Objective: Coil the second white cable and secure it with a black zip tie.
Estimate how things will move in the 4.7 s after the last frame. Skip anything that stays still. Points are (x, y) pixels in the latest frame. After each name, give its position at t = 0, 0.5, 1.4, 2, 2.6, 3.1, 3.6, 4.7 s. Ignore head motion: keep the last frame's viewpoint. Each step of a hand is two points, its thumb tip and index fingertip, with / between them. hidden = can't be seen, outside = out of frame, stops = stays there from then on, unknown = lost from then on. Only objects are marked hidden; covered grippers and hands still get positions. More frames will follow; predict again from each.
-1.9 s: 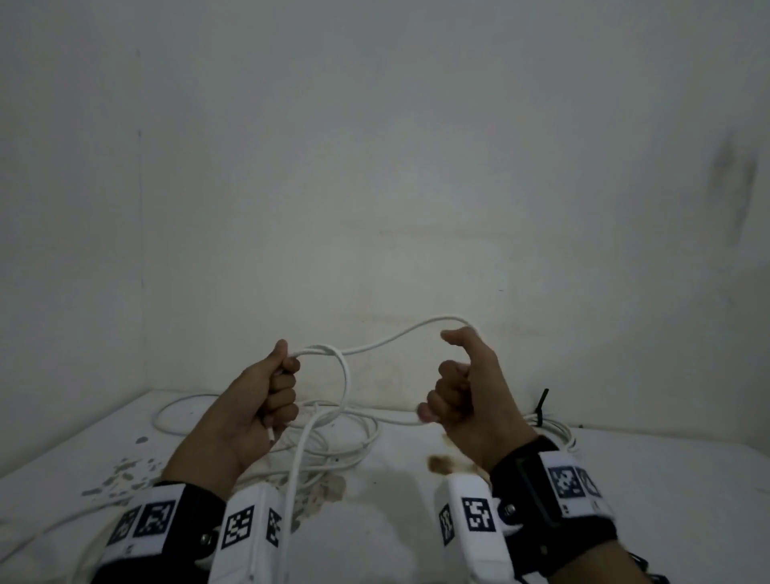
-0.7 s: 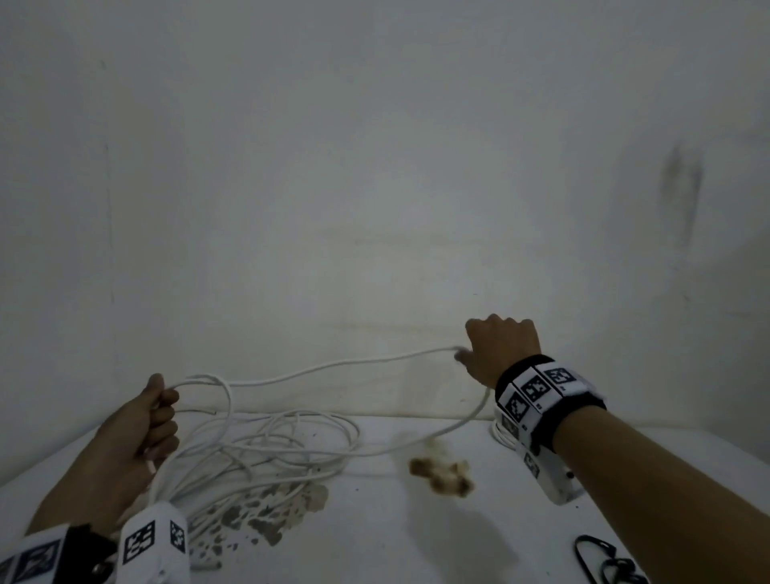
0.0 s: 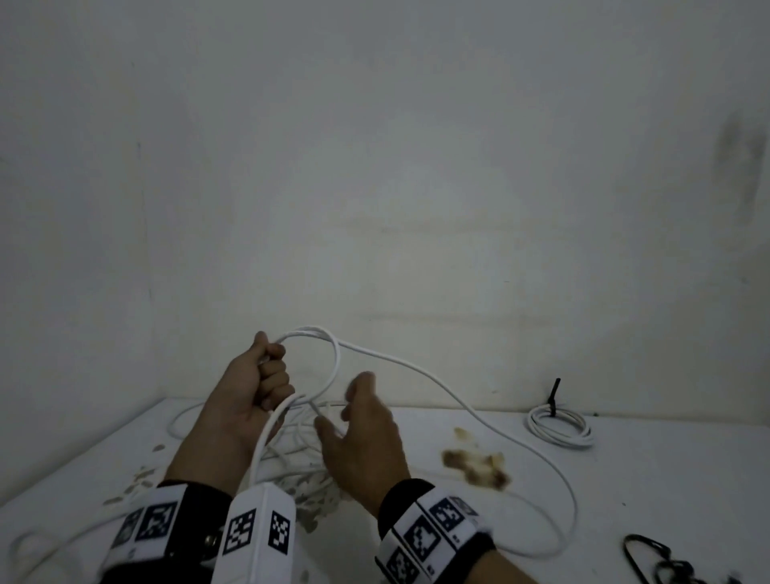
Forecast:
white cable: (336, 349) (297, 338) (325, 363) (290, 351) (320, 369) (347, 370) (381, 411) (384, 400)
left hand: (262, 331)/(274, 351) (218, 309)/(230, 333) (264, 312)/(270, 343) (215, 337)/(231, 357) (263, 330)/(278, 352) (314, 332)/(325, 361) (356, 359)/(352, 392) (357, 350)/(351, 388)
right hand: (309, 420)/(324, 398) (366, 472)/(382, 482) (361, 411)/(368, 416) (415, 334)/(407, 365) (327, 427)/(317, 399) (318, 439)/(304, 404) (353, 388)/(391, 376) (399, 359)/(407, 368)

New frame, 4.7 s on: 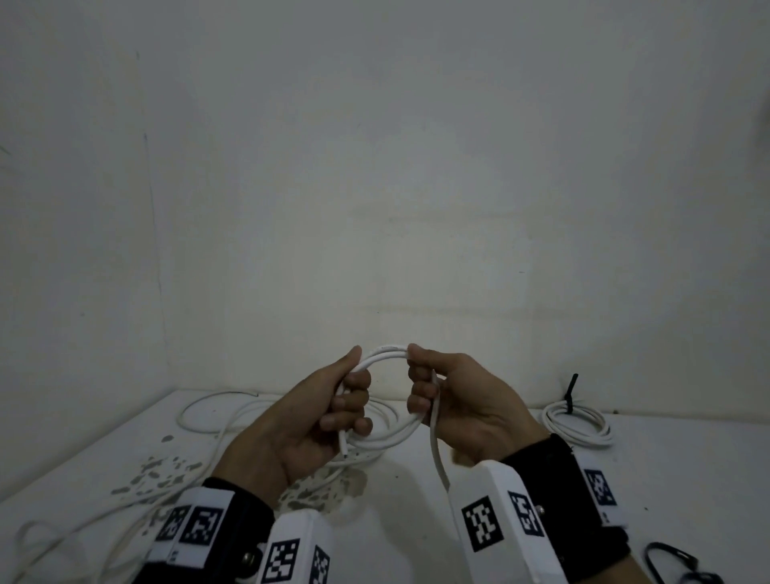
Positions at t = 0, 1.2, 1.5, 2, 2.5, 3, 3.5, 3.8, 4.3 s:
white cable: (387, 395) (371, 404) (370, 403) (385, 408) (394, 402) (398, 398) (383, 394) (358, 397) (349, 399)
left hand: (359, 343)/(351, 382) (350, 348)/(327, 378) (343, 340)/(326, 375) (377, 348)/(375, 388) (378, 339)/(356, 381) (386, 347)/(349, 380) (359, 354)/(324, 380) (337, 353)/(303, 376) (326, 357)/(304, 383)
right hand: (404, 353)/(412, 362) (438, 397)/(432, 404) (439, 382)/(420, 371) (370, 378)/(380, 364) (390, 382)/(409, 375) (426, 375)/(423, 362) (475, 342)/(473, 314) (476, 336)/(486, 322) (466, 331)/(486, 349)

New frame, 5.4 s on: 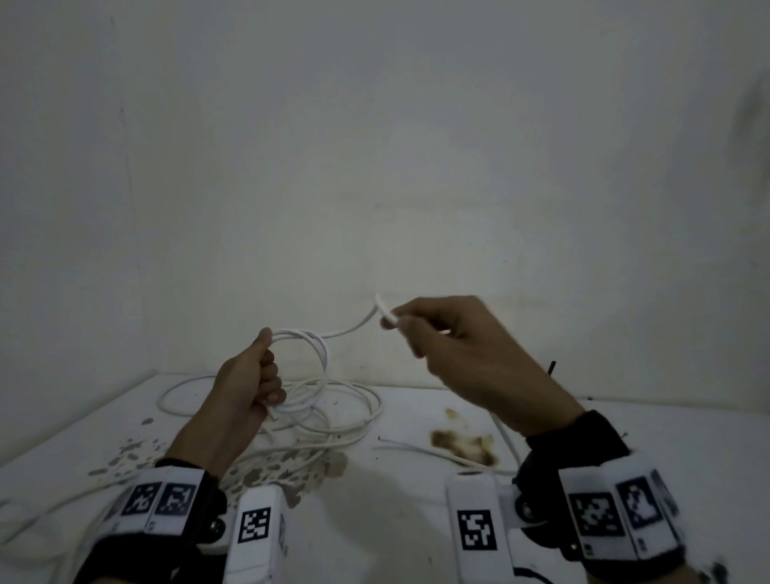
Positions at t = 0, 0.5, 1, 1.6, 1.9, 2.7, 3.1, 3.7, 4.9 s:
white cable: (307, 368) (304, 358) (304, 348) (327, 377) (301, 356) (287, 341) (300, 336) (310, 355) (371, 400)
left hand: (271, 329)/(254, 360) (266, 328)/(269, 343) (271, 311)/(268, 331) (315, 321)/(285, 347) (275, 302)/(254, 330) (241, 306)/(233, 325) (254, 297)/(264, 319) (289, 301)/(299, 332) (369, 343)/(365, 379)
right hand: (402, 314)/(385, 332) (328, 417)/(355, 436) (375, 356)/(399, 366) (383, 400)/(381, 342) (362, 378)/(384, 395) (371, 347)/(380, 376) (359, 399)/(349, 342) (333, 424)/(320, 381) (354, 376)/(396, 362)

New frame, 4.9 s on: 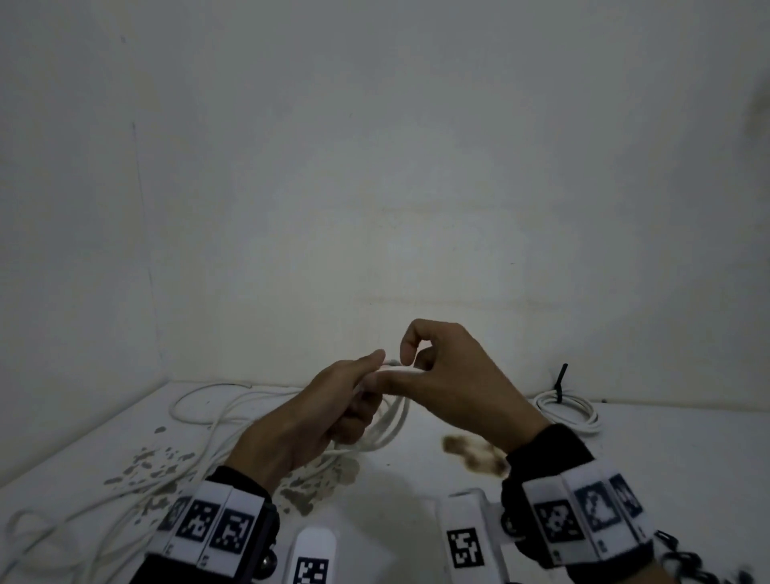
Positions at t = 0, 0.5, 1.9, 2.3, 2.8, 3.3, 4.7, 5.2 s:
white cable: (383, 407) (353, 379) (377, 382) (383, 386) (357, 392) (319, 371) (309, 385) (328, 404)
left hand: (379, 349)/(376, 385) (326, 309)/(314, 351) (340, 325)/(336, 366) (352, 328)/(342, 371) (335, 327)/(321, 371) (286, 318)/(279, 357) (256, 336)/(260, 354) (280, 344)/(281, 363)
right hand: (364, 383)/(407, 369) (428, 355)/(446, 386) (399, 343)/(377, 396) (380, 416)/(406, 392) (421, 394)/(430, 420) (449, 382)/(455, 393) (377, 369)/(402, 393) (375, 380)/(369, 418)

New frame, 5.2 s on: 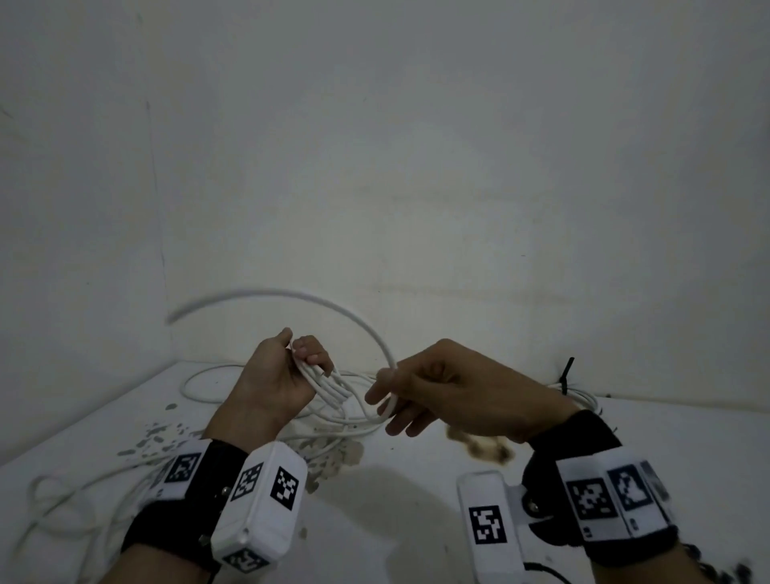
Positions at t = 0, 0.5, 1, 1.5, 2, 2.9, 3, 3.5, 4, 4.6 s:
white cable: (337, 385) (367, 394) (378, 403) (396, 392) (379, 385) (387, 372) (390, 372) (387, 362) (375, 367) (334, 350)
left hand: (290, 326)/(292, 344) (368, 335)/(388, 370) (382, 346)/(386, 379) (384, 335)/(373, 367) (376, 311)/(353, 359) (367, 308)/(356, 355) (369, 309)/(356, 353) (363, 306)/(343, 346) (358, 310)/(332, 349) (296, 310)/(295, 339)
right hand: (385, 362)/(377, 400) (356, 357)/(370, 390) (373, 349)/(382, 376) (407, 338)/(433, 325) (438, 355)/(433, 368) (397, 363)/(401, 337) (396, 365)/(387, 341) (394, 337)/(432, 382) (416, 344)/(451, 374) (408, 374)/(386, 376)

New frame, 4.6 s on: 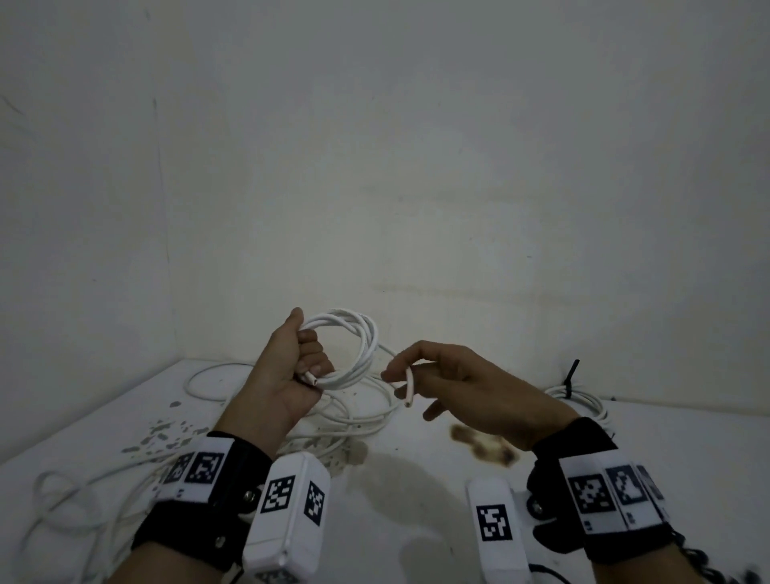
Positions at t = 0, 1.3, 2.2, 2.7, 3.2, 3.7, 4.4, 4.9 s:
white cable: (340, 349) (384, 369) (363, 361) (368, 367) (376, 368) (399, 413) (407, 414) (421, 398)
left hand: (302, 309)/(302, 338) (348, 309)/(392, 338) (324, 312)/(332, 339) (331, 289)/(361, 337) (329, 291)/(383, 336) (335, 292)/(392, 382) (341, 305)/(397, 360) (415, 339)/(392, 375)
right hand: (415, 374)/(393, 377) (361, 391)/(404, 333) (379, 417)/(368, 357) (371, 425)/(379, 389) (372, 427)/(386, 402) (371, 382)/(363, 364) (400, 359)/(391, 364) (425, 338)/(423, 343)

